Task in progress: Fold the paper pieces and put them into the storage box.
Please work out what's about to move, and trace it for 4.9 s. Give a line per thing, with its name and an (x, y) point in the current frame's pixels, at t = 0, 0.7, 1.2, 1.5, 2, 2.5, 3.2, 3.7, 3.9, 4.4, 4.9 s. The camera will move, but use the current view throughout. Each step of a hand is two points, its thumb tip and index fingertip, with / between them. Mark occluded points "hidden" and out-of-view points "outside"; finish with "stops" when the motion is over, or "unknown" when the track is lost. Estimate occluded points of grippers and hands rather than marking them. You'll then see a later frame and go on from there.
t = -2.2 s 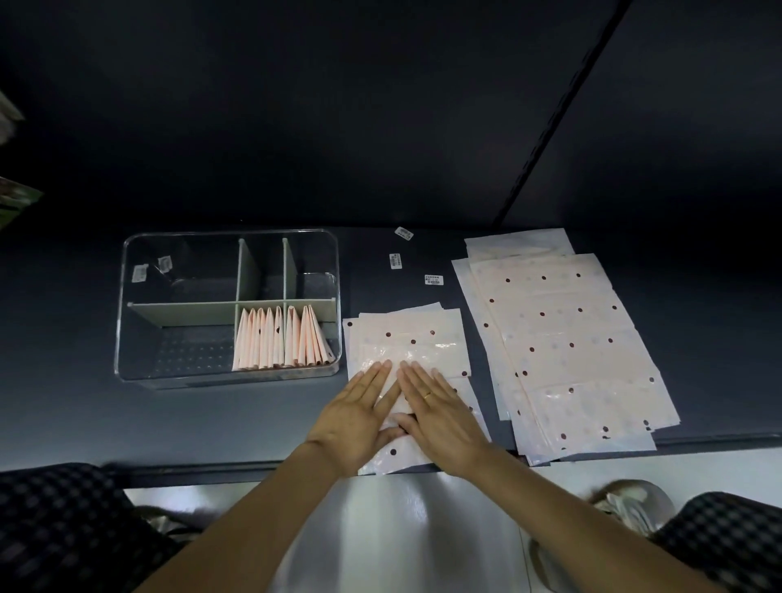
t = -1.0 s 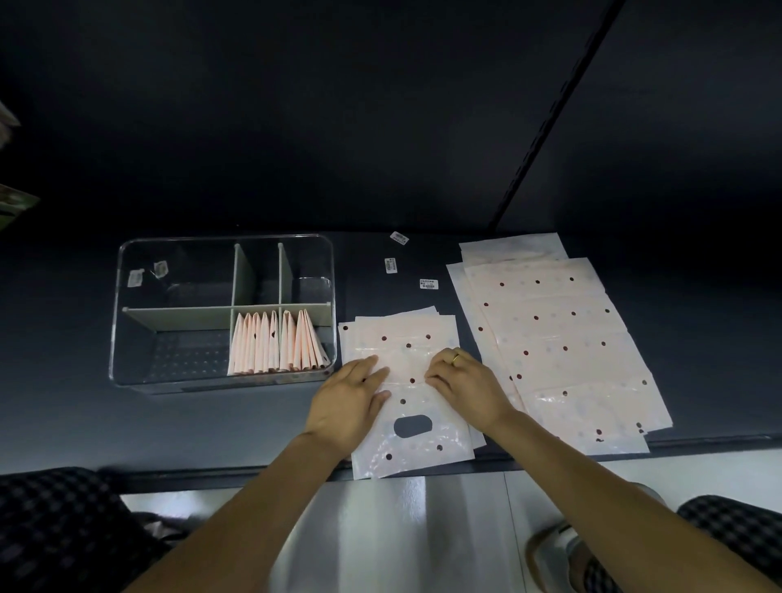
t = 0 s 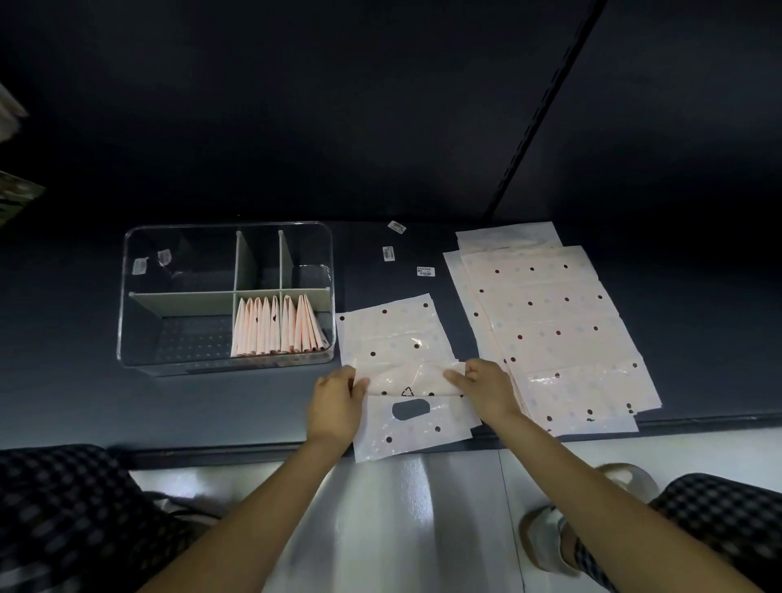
pink polka-dot bag: (408, 379) (412, 378) (402, 377) (405, 372) (412, 378) (409, 398) (410, 397) (402, 391) (403, 391) (399, 376) (399, 377)
left hand: (362, 378)/(355, 393) (411, 425)/(407, 371) (409, 428)/(405, 371) (397, 432)/(399, 377) (409, 392)/(399, 378) (406, 476)/(394, 423) (410, 434)/(402, 385) (385, 437)/(399, 409) (392, 414)/(396, 405) (388, 387)/(380, 394) (407, 419)/(393, 364)
right hand: (446, 370)/(472, 385) (450, 358)/(465, 380) (395, 401)/(410, 356) (437, 405)/(447, 356) (445, 394)/(451, 377) (435, 415)/(440, 421) (420, 421)/(429, 425) (437, 412)/(422, 384) (414, 412)/(408, 399) (411, 369)/(424, 392) (407, 367)/(416, 389)

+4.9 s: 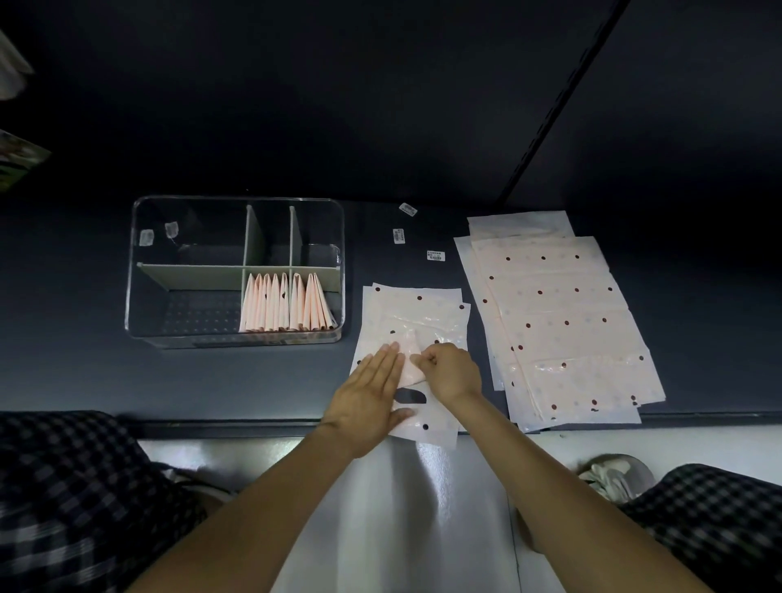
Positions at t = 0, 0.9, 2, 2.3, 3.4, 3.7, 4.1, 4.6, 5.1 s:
pink polka-dot bag: (406, 359) (402, 354) (333, 292) (316, 299) (330, 304) hidden hidden hidden hidden
pink polka-dot bag: (415, 322) (415, 322) (415, 322) (415, 322) (415, 322) (411, 353) (416, 330) stops
left hand: (412, 401)/(401, 347) (398, 373)/(384, 335) (321, 315)/(322, 313) (307, 310)/(314, 311) (379, 456)/(387, 387) (401, 404)/(395, 368) (409, 384)/(405, 338) (403, 399)/(394, 342) (401, 395)/(395, 342)
right hand: (414, 350)/(422, 372) (410, 358)/(420, 365) (350, 285)/(351, 293) (338, 291)/(339, 297) (449, 452)/(447, 430) (464, 379)/(459, 387) (466, 304)/(459, 313) (468, 298)/(466, 303) (415, 399)/(429, 349)

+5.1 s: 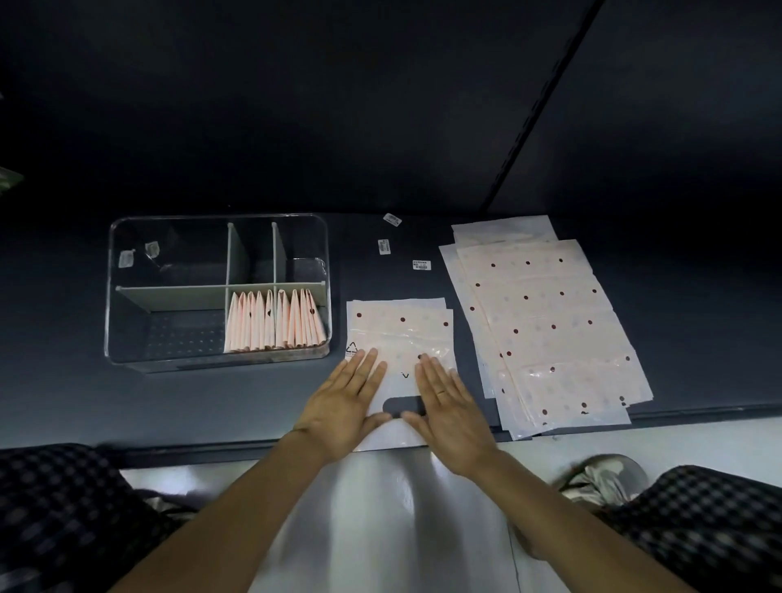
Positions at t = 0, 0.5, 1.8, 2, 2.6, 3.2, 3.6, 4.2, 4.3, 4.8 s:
pink polka-dot bag: (402, 341) (402, 341) (408, 359) (405, 356) (400, 353) (397, 355) (401, 355) (402, 378) (401, 384) (399, 377)
left hand: (391, 409)/(384, 355) (383, 394)/(385, 354) (368, 359)/(366, 368) (362, 351)/(363, 353) (407, 407)/(388, 351) (405, 409)/(389, 353) (398, 407)/(388, 353) (393, 443)/(403, 403) (377, 450)/(395, 415) (385, 398)/(373, 408)
right hand: (405, 413)/(418, 360) (436, 386)/(438, 378) (440, 365)/(442, 366) (441, 343)/(463, 361) (440, 339)/(459, 358) (392, 379)/(399, 337) (429, 345)/(431, 322) (416, 401)/(414, 401) (403, 407)/(405, 415) (409, 395)/(414, 404)

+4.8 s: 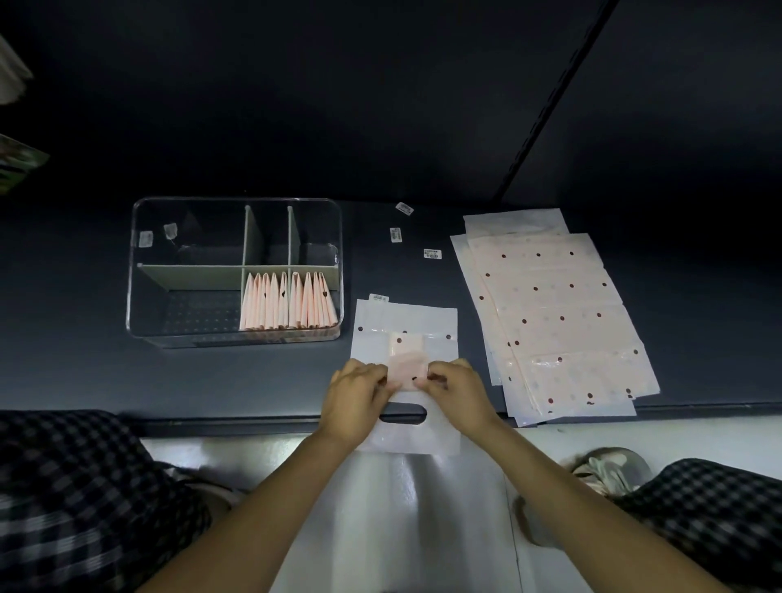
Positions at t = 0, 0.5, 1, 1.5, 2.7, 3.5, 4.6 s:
pink polka-dot bag: (407, 363) (408, 359) (404, 358) (403, 362) (389, 306) (368, 320) (376, 335)
left hand: (394, 380)/(382, 390) (388, 369)/(380, 342) (399, 378)/(409, 345) (398, 383)/(400, 340) (376, 298)/(384, 311) (354, 283)/(353, 281) (360, 331)/(357, 328)
right hand: (417, 379)/(421, 388) (413, 364)/(423, 364) (410, 359)/(407, 320) (402, 383)/(407, 339) (382, 316)/(381, 291) (378, 302)/(377, 317) (370, 317)/(370, 327)

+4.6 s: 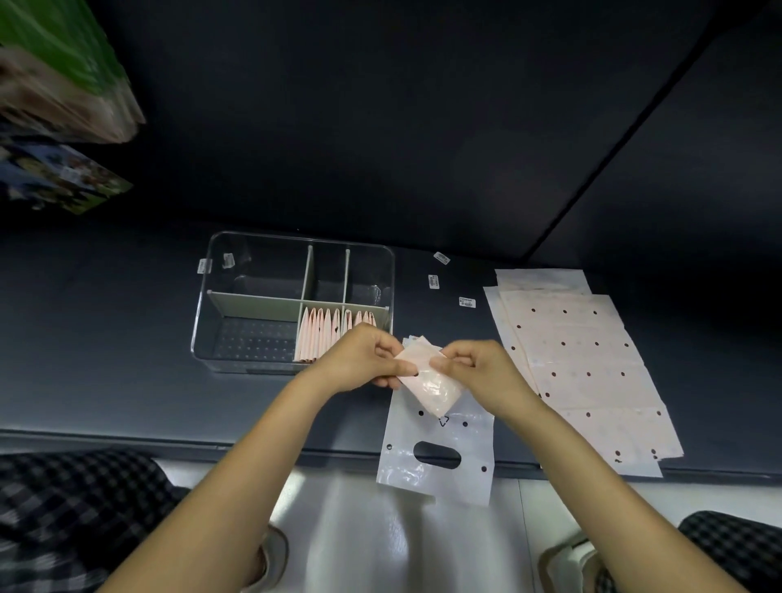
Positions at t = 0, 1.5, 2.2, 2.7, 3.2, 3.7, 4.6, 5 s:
pink polka-dot bag: (430, 377) (370, 328) (373, 332) (373, 332) hidden hidden hidden hidden
pink polka-dot bag: (440, 423) (440, 423) (439, 415) (449, 417) (453, 395) stops
left hand: (417, 372)/(416, 369) (370, 372)/(367, 338) (386, 392)/(393, 351) (411, 441)/(427, 433) (446, 445)/(444, 395) (441, 469)/(434, 405) (423, 439)/(423, 421) (414, 405)/(416, 403)
right hand: (429, 360)/(430, 370) (371, 322)/(375, 339) (445, 465)/(449, 402) (492, 451)/(473, 438) (479, 388)/(483, 401) (484, 382)/(496, 402) (492, 444)/(494, 437) (487, 429)/(496, 427)

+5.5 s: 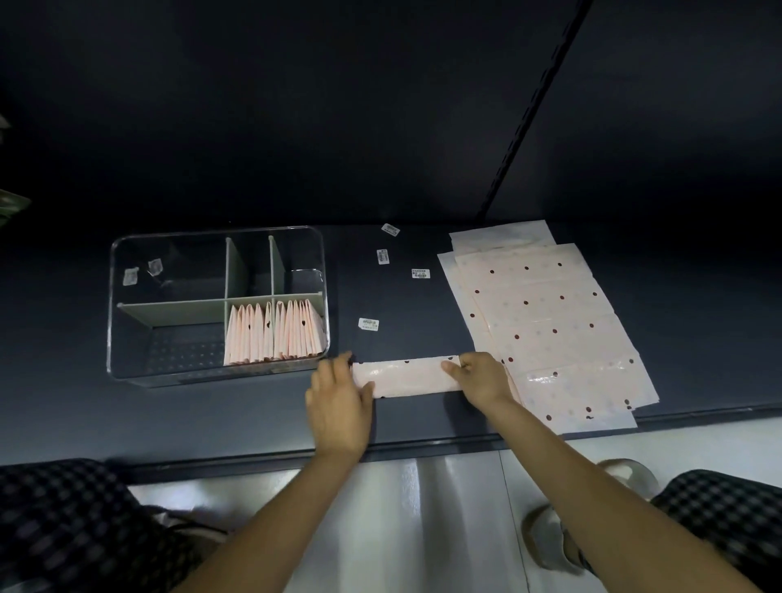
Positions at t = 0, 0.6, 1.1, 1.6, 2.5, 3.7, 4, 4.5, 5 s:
pink polka-dot bag: (409, 377) (408, 376) (407, 374) (407, 377) (397, 400) (398, 393) (393, 407) (373, 386) (338, 351)
left hand: (369, 387)/(354, 361) (410, 426)/(386, 363) (399, 416)/(386, 363) (404, 427)/(387, 363) (383, 442)/(395, 423) (393, 433)/(399, 387) (381, 421)/(372, 379) (357, 359)/(362, 360) (324, 334)/(323, 334)
right hand: (445, 360)/(471, 374) (443, 355)/(466, 373) (372, 402)/(374, 359) (440, 364)/(442, 347) (414, 452)/(406, 414) (397, 375)/(397, 350) (404, 389)/(412, 387) (387, 378)/(400, 348) (351, 350)/(352, 355)

